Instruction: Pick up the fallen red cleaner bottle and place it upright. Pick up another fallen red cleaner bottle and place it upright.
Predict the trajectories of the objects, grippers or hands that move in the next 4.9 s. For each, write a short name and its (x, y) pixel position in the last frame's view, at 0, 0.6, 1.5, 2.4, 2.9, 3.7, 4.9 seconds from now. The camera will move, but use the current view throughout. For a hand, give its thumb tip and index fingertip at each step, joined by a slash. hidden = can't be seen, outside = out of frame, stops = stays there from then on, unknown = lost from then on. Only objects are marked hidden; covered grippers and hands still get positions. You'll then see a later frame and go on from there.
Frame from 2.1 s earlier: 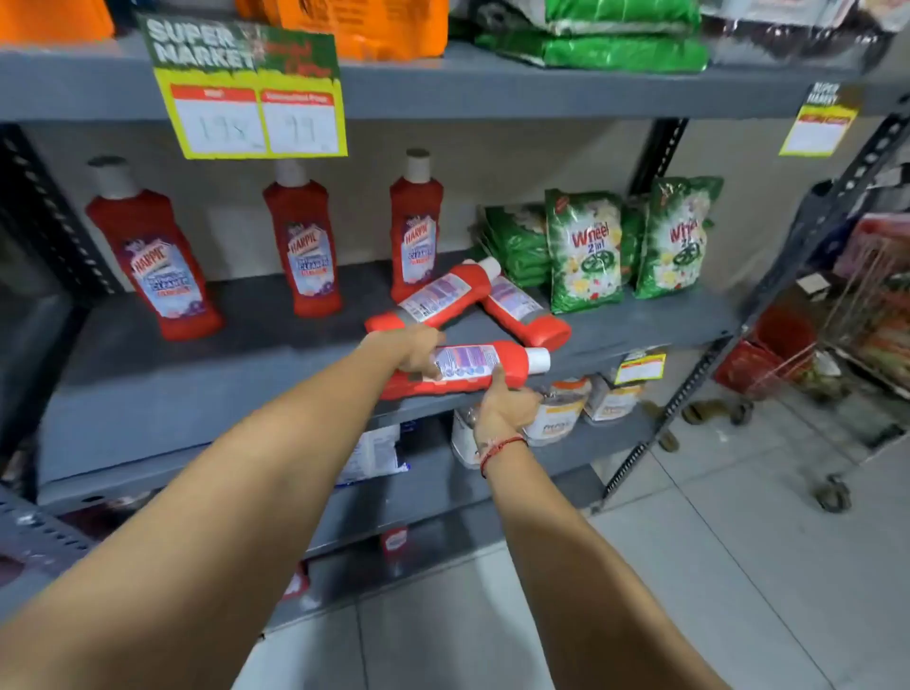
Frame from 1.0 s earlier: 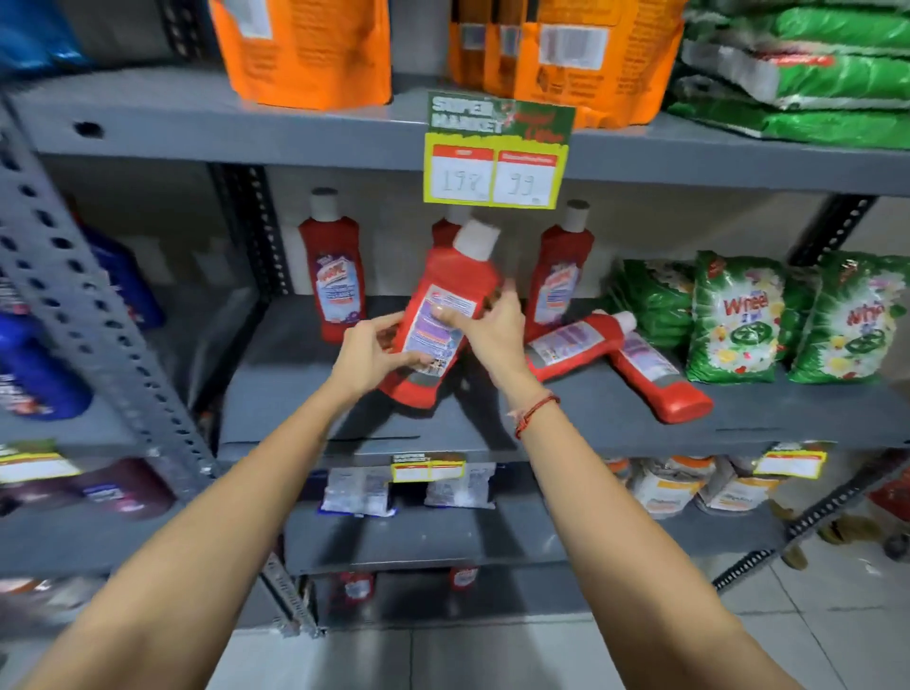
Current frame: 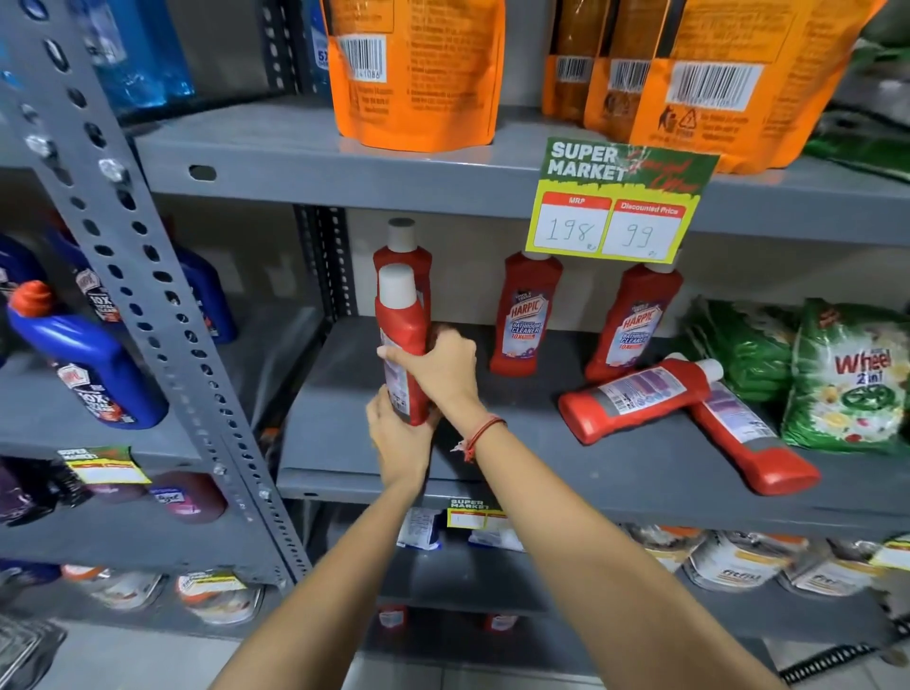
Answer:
red Harpic cleaner bottle: (404, 346) (396, 359) (388, 361) stops
red Harpic cleaner bottle: (637, 397) (637, 397) (637, 397) (646, 392) (552, 362) (540, 363) (535, 367)
left hand: (434, 405)/(405, 389) (397, 417)/(398, 391) (385, 420)/(370, 427) (599, 429)/(579, 394) (541, 425)/(525, 394) (551, 430)/(527, 396) (599, 456)/(589, 438)
right hand: (380, 350)/(411, 343) (399, 396)/(415, 355) (415, 403)/(446, 374) (636, 396)/(644, 399) (560, 387)/(568, 354) (539, 385)/(545, 392) (684, 408)/(713, 397)

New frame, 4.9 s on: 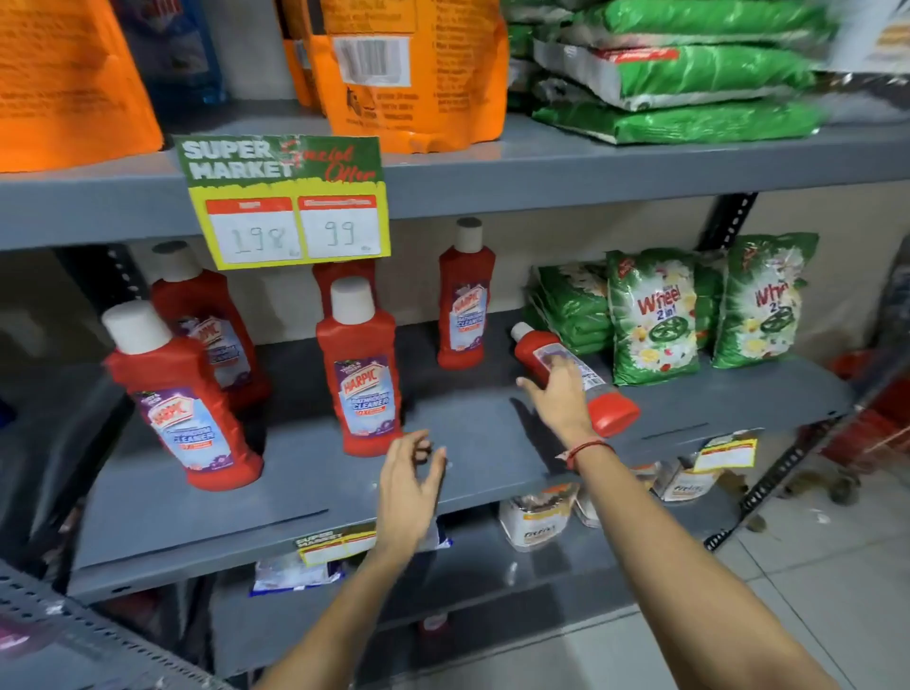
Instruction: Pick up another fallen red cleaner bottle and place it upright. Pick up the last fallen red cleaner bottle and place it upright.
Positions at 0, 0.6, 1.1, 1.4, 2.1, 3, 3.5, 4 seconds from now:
red Harpic cleaner bottle: (573, 374) (569, 368) (544, 356) (512, 345) (502, 357) (506, 354) (523, 385) (526, 395)
left hand: (441, 450)/(432, 434) (557, 378)/(537, 374) (543, 373)/(516, 348) (503, 373)/(481, 335) (477, 434)/(471, 407) (497, 426)/(484, 395) (508, 463)/(492, 429) (478, 456)/(454, 426)
right hand: (519, 379)/(544, 362) (561, 406)/(607, 396) (521, 409)/(582, 359) (479, 401)/(517, 358) (484, 404)/(508, 389) (502, 408)/(510, 379) (519, 440)/(526, 408) (538, 445)/(554, 427)

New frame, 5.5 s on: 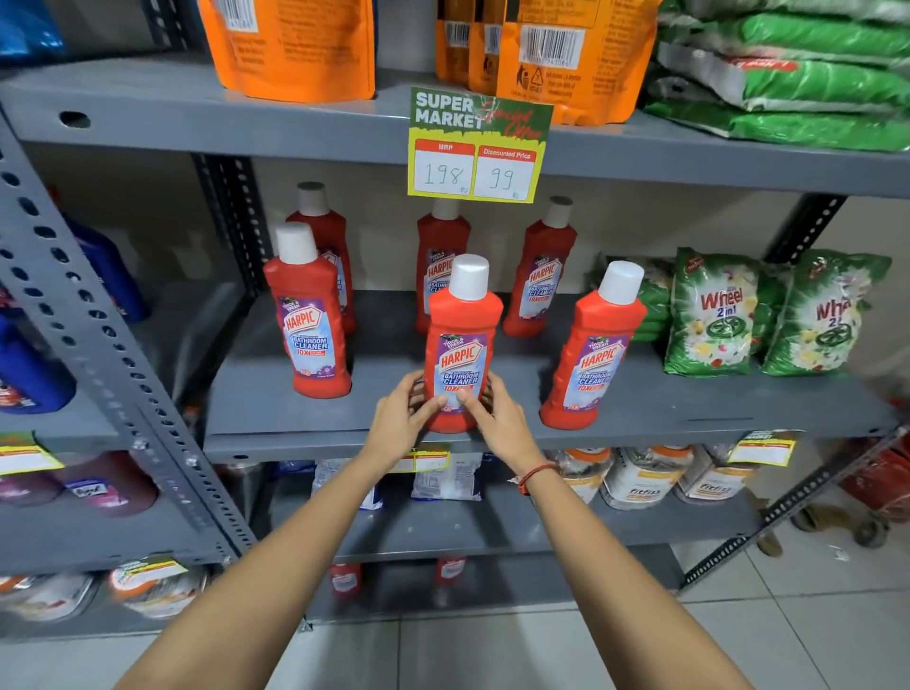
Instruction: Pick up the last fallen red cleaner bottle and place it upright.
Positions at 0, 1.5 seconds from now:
red Harpic cleaner bottle: (309, 320) (311, 355)
left hand: (446, 395)/(432, 372) (312, 406)/(299, 385)
right hand: (460, 391)/(470, 373) (330, 396)/(345, 367)

